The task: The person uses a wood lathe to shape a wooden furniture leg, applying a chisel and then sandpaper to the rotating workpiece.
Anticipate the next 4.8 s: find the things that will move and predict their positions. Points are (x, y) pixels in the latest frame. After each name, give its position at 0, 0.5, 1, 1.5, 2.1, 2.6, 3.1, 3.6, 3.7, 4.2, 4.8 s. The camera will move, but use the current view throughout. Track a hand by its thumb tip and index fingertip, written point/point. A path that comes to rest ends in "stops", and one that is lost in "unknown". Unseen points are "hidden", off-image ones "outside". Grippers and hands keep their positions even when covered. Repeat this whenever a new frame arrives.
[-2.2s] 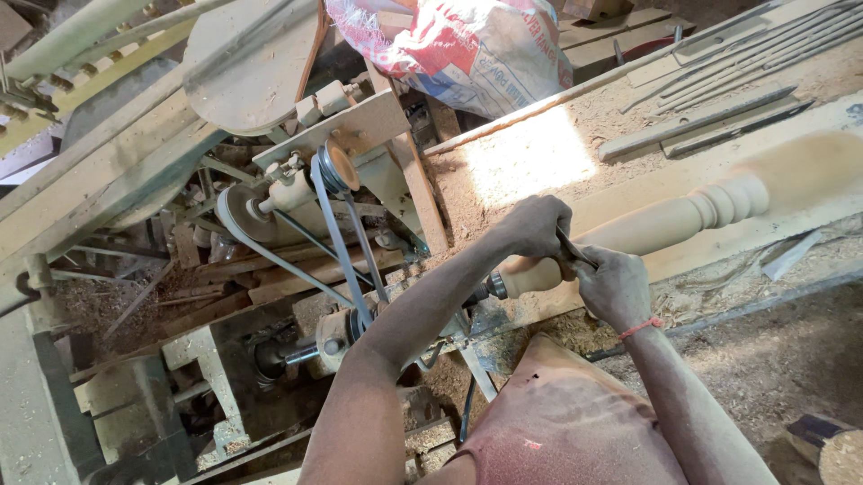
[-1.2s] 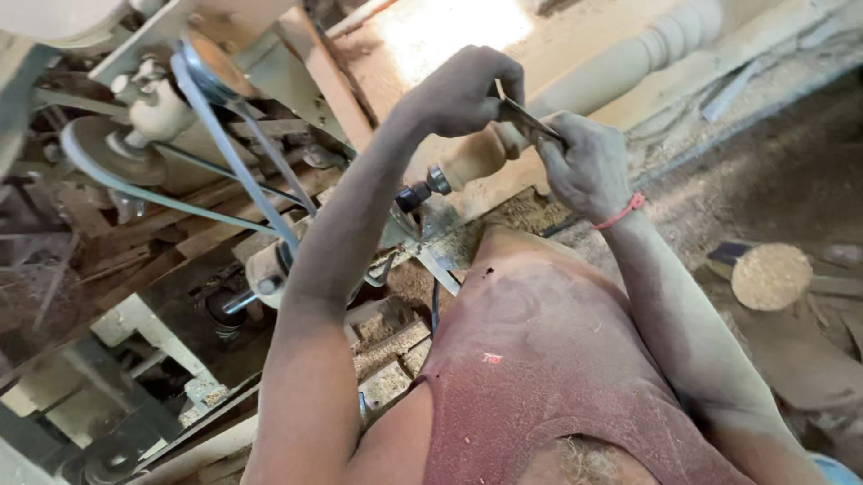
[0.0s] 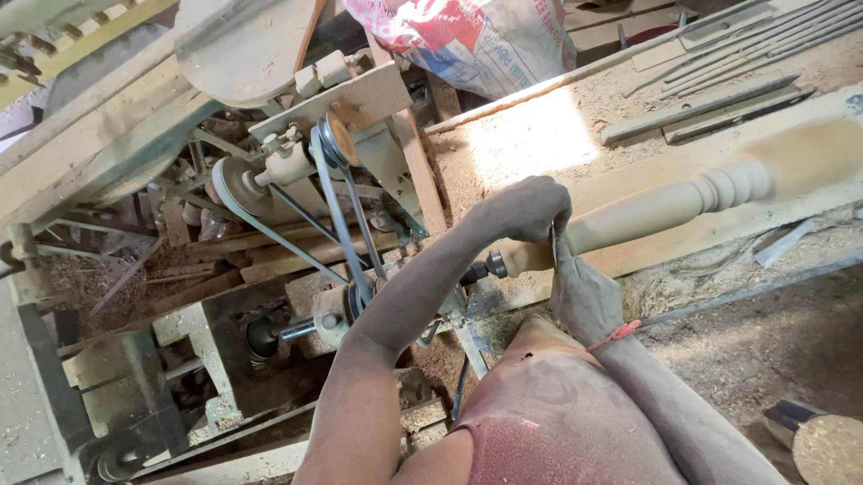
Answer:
folded brown sandpaper: (554, 242) (556, 245) (554, 245) (550, 245) (546, 246) (544, 243) (542, 241) (539, 241) (538, 241) stops
left hand: (548, 236)/(552, 232) (546, 232)/(554, 231) (545, 248)/(547, 238) (540, 247)/(540, 239) (537, 251)/(535, 240) (535, 250)/(535, 238) (532, 248)/(530, 237) (529, 246)/(528, 236) stops
right hand: (559, 270)/(562, 228) (558, 270)/(561, 233) (560, 270)/(559, 236) (561, 271)/(557, 236) (560, 272)/(556, 234) (564, 274)/(560, 240) (561, 264)/(560, 258) stops

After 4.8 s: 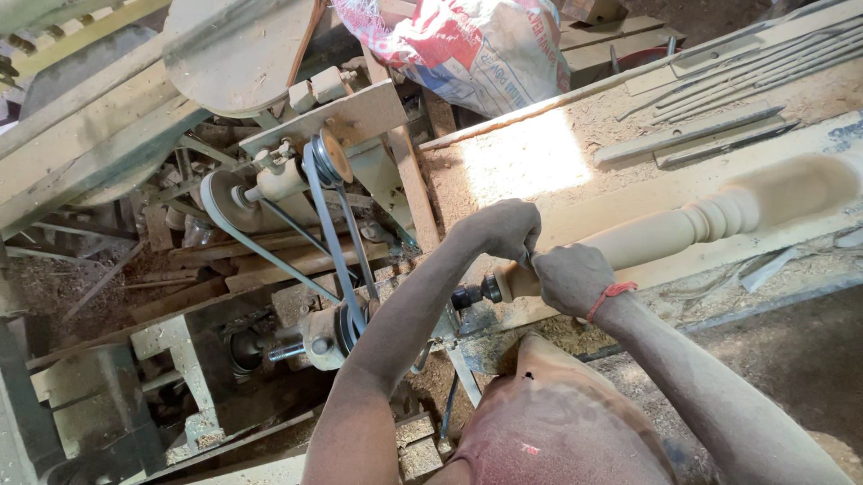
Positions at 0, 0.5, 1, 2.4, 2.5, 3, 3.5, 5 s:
folded brown sandpaper: (527, 257) (528, 258) (525, 260) (521, 262) (525, 258) (593, 247) (575, 247) (540, 247)
left hand: (519, 260)/(521, 252) (523, 266)/(518, 253) (524, 269)/(518, 255) (516, 260)/(520, 251) (517, 256)/(522, 249) (578, 235)/(581, 225) (569, 236)/(570, 224) (526, 239)/(528, 234)
right hand: (550, 275)/(555, 276) (548, 276)/(552, 275) (545, 283)/(548, 279) (530, 279)/(539, 283) (537, 278)/(543, 282) (585, 251)/(577, 248) (585, 254)/(590, 242) (533, 294)/(525, 256)

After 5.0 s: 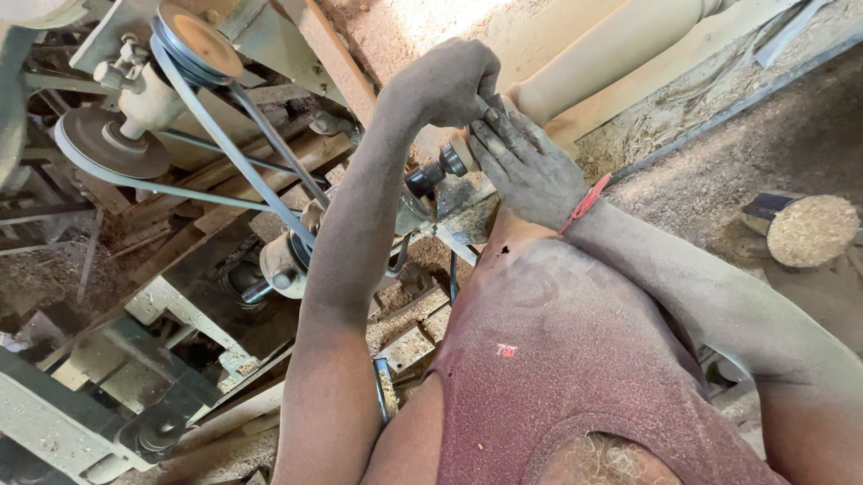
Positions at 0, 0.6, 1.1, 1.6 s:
folded brown sandpaper: (491, 113) (476, 111) (473, 116) (471, 118)
left hand: (472, 108)/(472, 101) (456, 110)/(462, 104) stops
right hand: (498, 172)/(475, 131) (495, 172)/(461, 133) (495, 169)/(455, 136) (496, 171)/(456, 140)

